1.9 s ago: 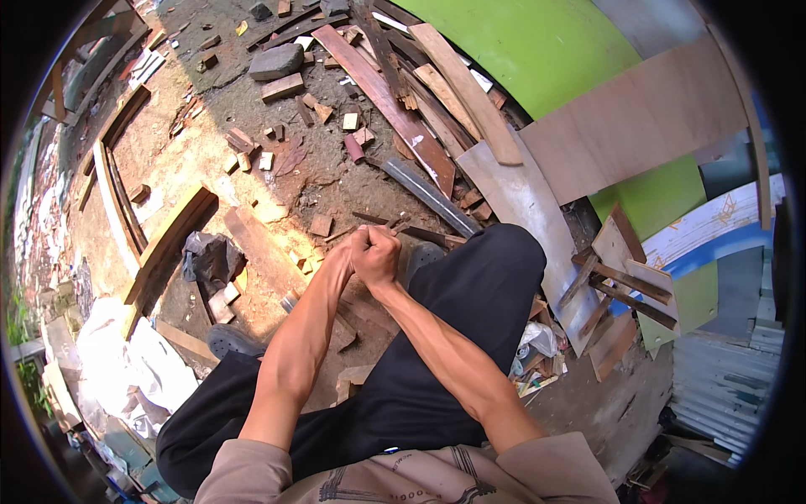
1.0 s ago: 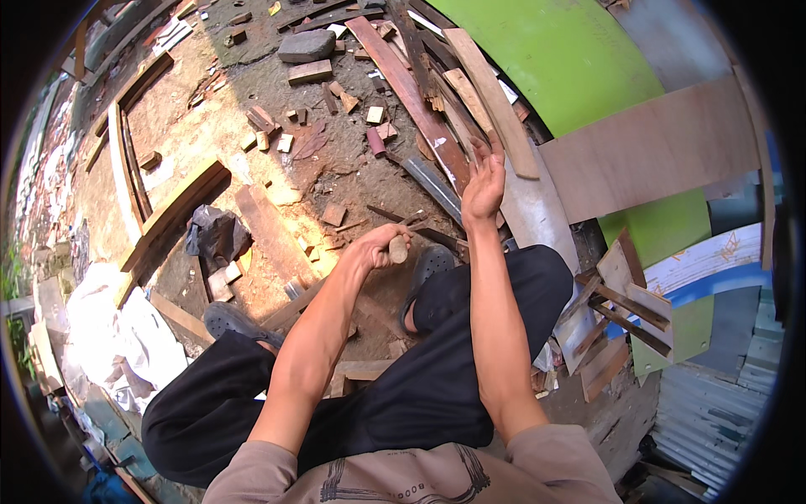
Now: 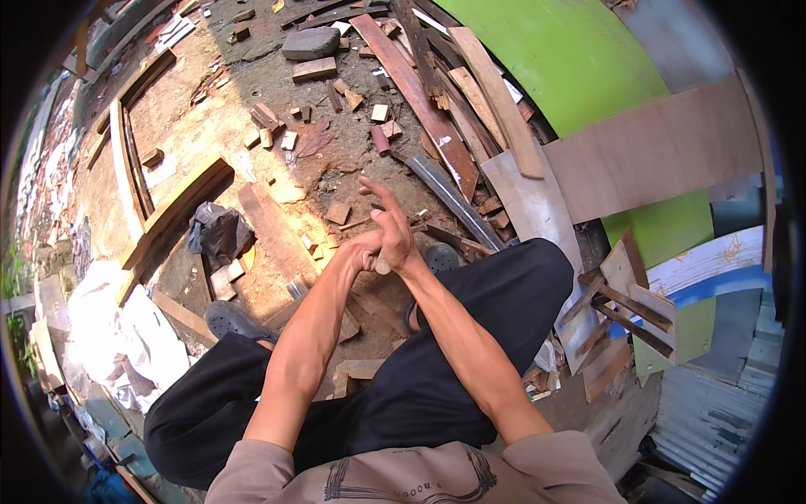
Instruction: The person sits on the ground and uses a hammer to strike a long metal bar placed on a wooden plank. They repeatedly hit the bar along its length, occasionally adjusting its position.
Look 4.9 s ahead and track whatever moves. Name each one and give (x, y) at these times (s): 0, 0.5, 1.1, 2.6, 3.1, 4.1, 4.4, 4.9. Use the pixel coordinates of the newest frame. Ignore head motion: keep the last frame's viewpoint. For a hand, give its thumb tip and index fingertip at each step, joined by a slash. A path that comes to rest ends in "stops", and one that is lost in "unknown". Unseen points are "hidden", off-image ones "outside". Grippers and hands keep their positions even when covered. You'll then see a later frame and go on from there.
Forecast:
claw hammer with wooden handle: (383, 261) (326, 283) (291, 295) (496, 230) (503, 233) (529, 261) (531, 264) (496, 242)
long wooden bar with grey metal track: (295, 309) (295, 309) (295, 311) (303, 317) (309, 319) (332, 295) (327, 298) (329, 287)
left hand: (401, 229)/(402, 244) (336, 251)/(339, 256) (304, 288)/(309, 282) (327, 301)/(320, 289) (333, 309)/(318, 286) (333, 299)/(327, 262) (326, 292)/(323, 257) (323, 287)/(316, 265)
right hand: (395, 201)/(387, 168) (282, 299)/(261, 269) (352, 252)/(355, 257) (486, 198)/(486, 204) (495, 201)/(495, 210) (535, 228)/(531, 234) (536, 232)/(520, 236) (491, 232)/(496, 224)

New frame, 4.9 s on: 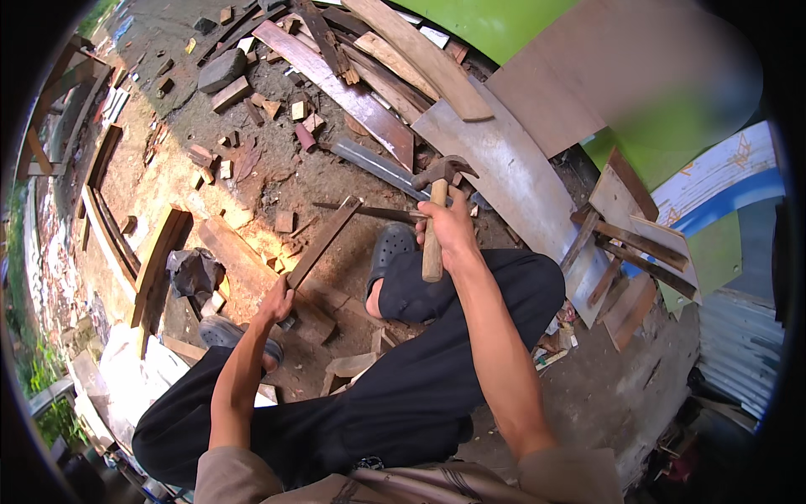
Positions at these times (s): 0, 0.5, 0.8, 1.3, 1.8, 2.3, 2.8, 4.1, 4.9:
claw hammer with wooden handle: (437, 214) (402, 204) (391, 210) (389, 214) (413, 187) (429, 244) (397, 226) (371, 246) (386, 218)
long wooden bar with grey metal track: (282, 295) (305, 270) (309, 270) (308, 271) (300, 274) (309, 288) (310, 299) (305, 305) (306, 310)
left hand: (295, 292)/(287, 272) (338, 254)/(322, 238) (336, 260)/(324, 245) (337, 259)/(325, 245) (332, 251)/(318, 251) (342, 270)/(320, 264) (325, 285)/(315, 272) (339, 304)/(309, 274) (349, 311)/(317, 277)
right hand: (424, 205)/(436, 192) (392, 194)/(394, 190) (379, 204)/(379, 202) (379, 206)/(382, 204) (396, 177)/(407, 157) (413, 234)/(416, 216) (382, 220)/(381, 210) (366, 239)/(378, 252) (382, 210)/(394, 219)

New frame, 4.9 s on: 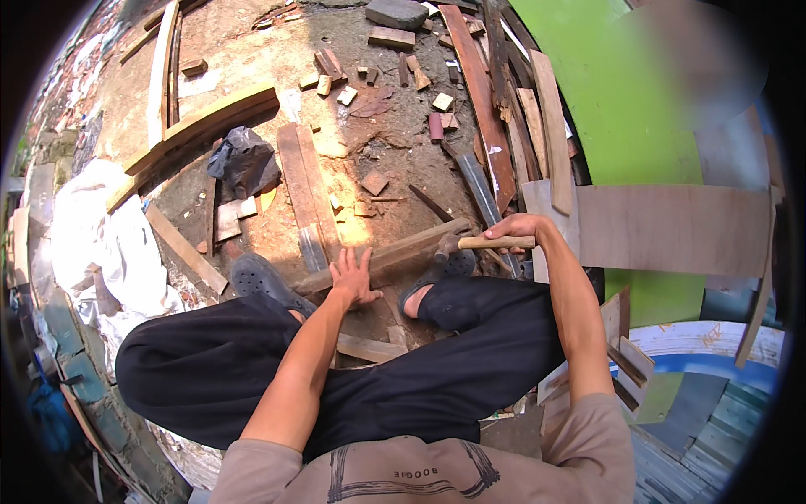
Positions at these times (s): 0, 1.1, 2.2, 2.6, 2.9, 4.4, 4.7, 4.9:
claw hammer with wooden handle: (482, 242) (432, 281) (399, 312) (402, 295) (401, 299) (383, 302) stops
long wooden bar with grey metal track: (338, 273) (343, 276) (346, 270) (335, 269) (329, 270) (298, 289) (296, 279) (297, 278)
left hand: (382, 297)/(367, 249) (381, 255)/(371, 242) (381, 240)/(364, 223) (340, 272)/(347, 248) (336, 275)/(348, 249) (305, 287)/(302, 274) (304, 280)/(287, 265) (313, 285)/(288, 266)
right hand: (487, 234)/(484, 245) (446, 311)/(441, 276) (414, 332)/(409, 325) (418, 321)/(411, 305) (413, 329)/(410, 323) (404, 314)/(399, 309) stops

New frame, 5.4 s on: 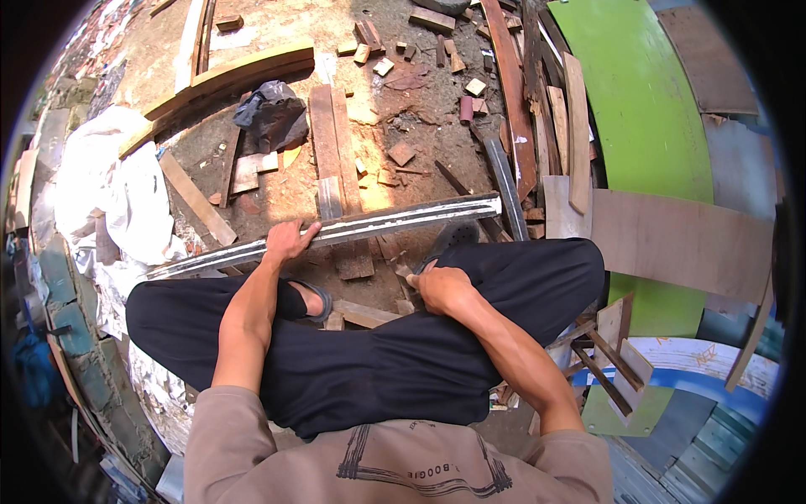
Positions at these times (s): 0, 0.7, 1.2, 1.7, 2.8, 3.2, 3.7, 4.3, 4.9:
claw hammer with wooden handle: (412, 278) (411, 271) (388, 255) (424, 256) (454, 214) (456, 209) (452, 202) (449, 203) (482, 235)
long wooden bar with grey metal track: (319, 234) (321, 217) (312, 217) (325, 217) stops
left hand: (319, 225)/(299, 230) (343, 232)/(329, 191) (333, 236)/(322, 196) (389, 230)/(384, 193) (373, 253)/(345, 199) unknown
right hand: (428, 292)/(422, 285) (429, 287)/(421, 277) (406, 280)/(395, 265) (439, 279)/(436, 268) (467, 204)/(468, 216) (472, 200)/(469, 208) (467, 202)/(460, 205) (472, 218)/(462, 198) (490, 239)/(494, 237)

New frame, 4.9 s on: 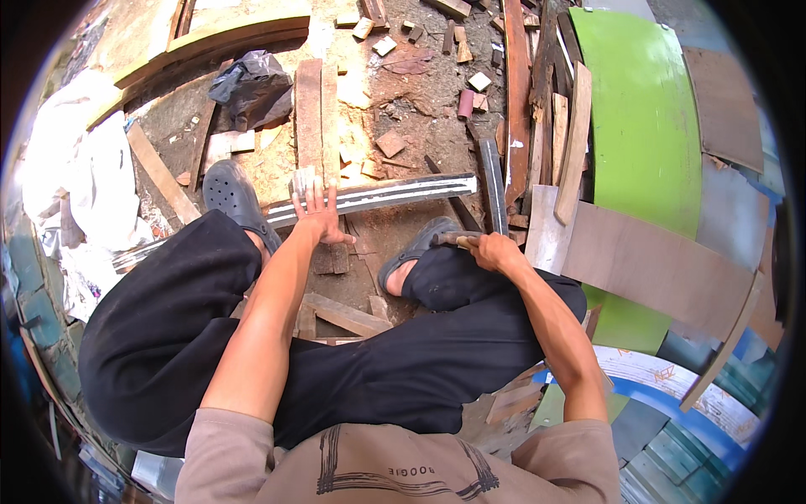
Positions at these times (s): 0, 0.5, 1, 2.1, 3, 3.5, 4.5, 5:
claw hammer with wooden handle: (463, 241) (421, 215) (459, 199) (427, 207) (441, 201) (432, 211) (427, 221) (445, 204)
right hand: (472, 247)/(476, 243) (442, 227)/(438, 212) (475, 206)/(476, 196) (441, 215)/(448, 209) (460, 211)/(462, 199) (445, 222)/(451, 214) (439, 237)/(444, 224) (457, 217)/(461, 203)

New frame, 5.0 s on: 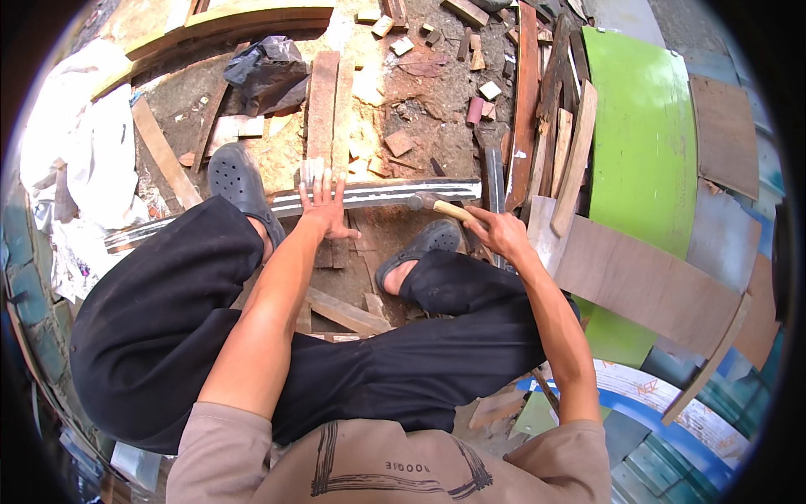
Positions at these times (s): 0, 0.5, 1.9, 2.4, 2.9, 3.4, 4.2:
claw hammer with wooden handle: (452, 210) (440, 218) (428, 239) (452, 208) (445, 210) (419, 207) (405, 259)
long wooden bar with grey metal track: (300, 200) (300, 201) (300, 204) (301, 201) hidden hidden (317, 199)
right hand: (463, 224)/(467, 211) (451, 231)/(461, 225) (442, 249)/(449, 239) (472, 222)/(475, 210) (460, 224)/(471, 216) (434, 222)/(437, 223) (419, 271)/(421, 272)

